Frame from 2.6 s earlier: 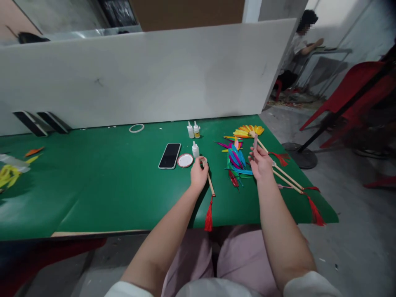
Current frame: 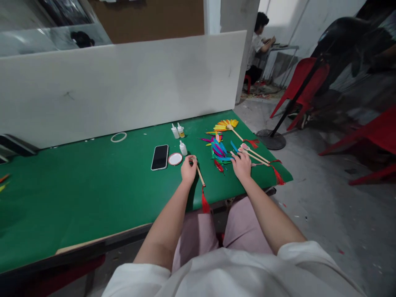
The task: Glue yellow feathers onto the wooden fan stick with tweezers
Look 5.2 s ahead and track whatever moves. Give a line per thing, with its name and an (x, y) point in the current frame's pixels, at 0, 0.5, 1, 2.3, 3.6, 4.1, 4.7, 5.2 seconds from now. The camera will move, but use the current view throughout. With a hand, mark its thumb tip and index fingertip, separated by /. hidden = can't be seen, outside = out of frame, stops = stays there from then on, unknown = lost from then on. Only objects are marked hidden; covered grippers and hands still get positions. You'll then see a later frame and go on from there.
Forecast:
small bunch of blue feathers: hidden hidden hidden (222, 152) (236, 141) (241, 140) (228, 157) hidden
left hand: (196, 160)/(194, 157) (198, 161)/(196, 158) (200, 163)/(199, 160) (206, 152)/(205, 153) (206, 152)/(205, 152) (209, 154)/(209, 154) (215, 159)/(214, 161) (220, 165)/(219, 167)
right hand: (232, 159)/(232, 156) (234, 159)/(231, 159) (238, 158)/(236, 153) (221, 155)/(221, 146) (231, 141)/(229, 145) (237, 137)/(233, 142) (229, 145)/(230, 142) (236, 152)/(235, 150)

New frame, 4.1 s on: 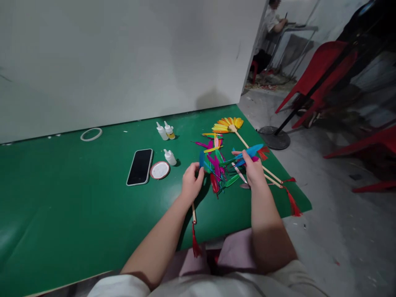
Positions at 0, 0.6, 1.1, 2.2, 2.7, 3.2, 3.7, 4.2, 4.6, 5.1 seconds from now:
bunch of blue feathers: hidden hidden hidden hidden (203, 164) (213, 176) (206, 166) (206, 165) (197, 163) (201, 166)
small bunch of blue feathers: (249, 153) (229, 172) hidden hidden hidden hidden hidden (220, 165) (219, 158) (235, 155)
left hand: (204, 169)/(204, 168) (212, 176)/(211, 178) (218, 185)/(216, 187) (214, 185)/(212, 187) (200, 171)/(201, 167) (210, 183)/(210, 167) (210, 175)/(209, 178) (213, 177)/(209, 179) (208, 171)/(205, 175) (207, 171)/(205, 178)
right hand: (244, 150)/(237, 154) (232, 157)/(233, 151) (239, 164)/(238, 160) (235, 165)/(235, 158) (235, 168)/(232, 160) (233, 168)/(232, 160) (234, 167)/(231, 160) (211, 169)/(213, 172) (214, 166)/(220, 172) (229, 159)/(234, 166)

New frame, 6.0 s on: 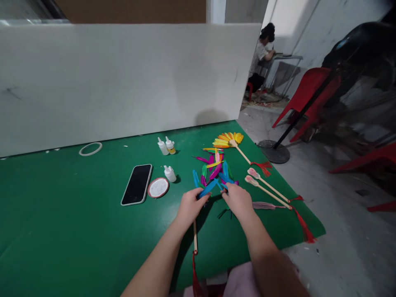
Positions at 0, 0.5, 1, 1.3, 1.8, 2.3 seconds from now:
bunch of blue feathers: (208, 188) (201, 183) stops
small bunch of blue feathers: (224, 181) (222, 173) (211, 193) (210, 192) (221, 187) (223, 185)
left hand: (210, 193)/(208, 201) (208, 189)/(207, 192) (208, 186)/(203, 194) (207, 186)/(203, 193) (209, 188)/(204, 193) (209, 189)/(205, 193)
right hand: (224, 191)/(226, 191) (223, 181)/(224, 186) (210, 192)/(212, 196) (210, 192)/(211, 196) (212, 188)/(212, 191) (213, 186)/(214, 184)

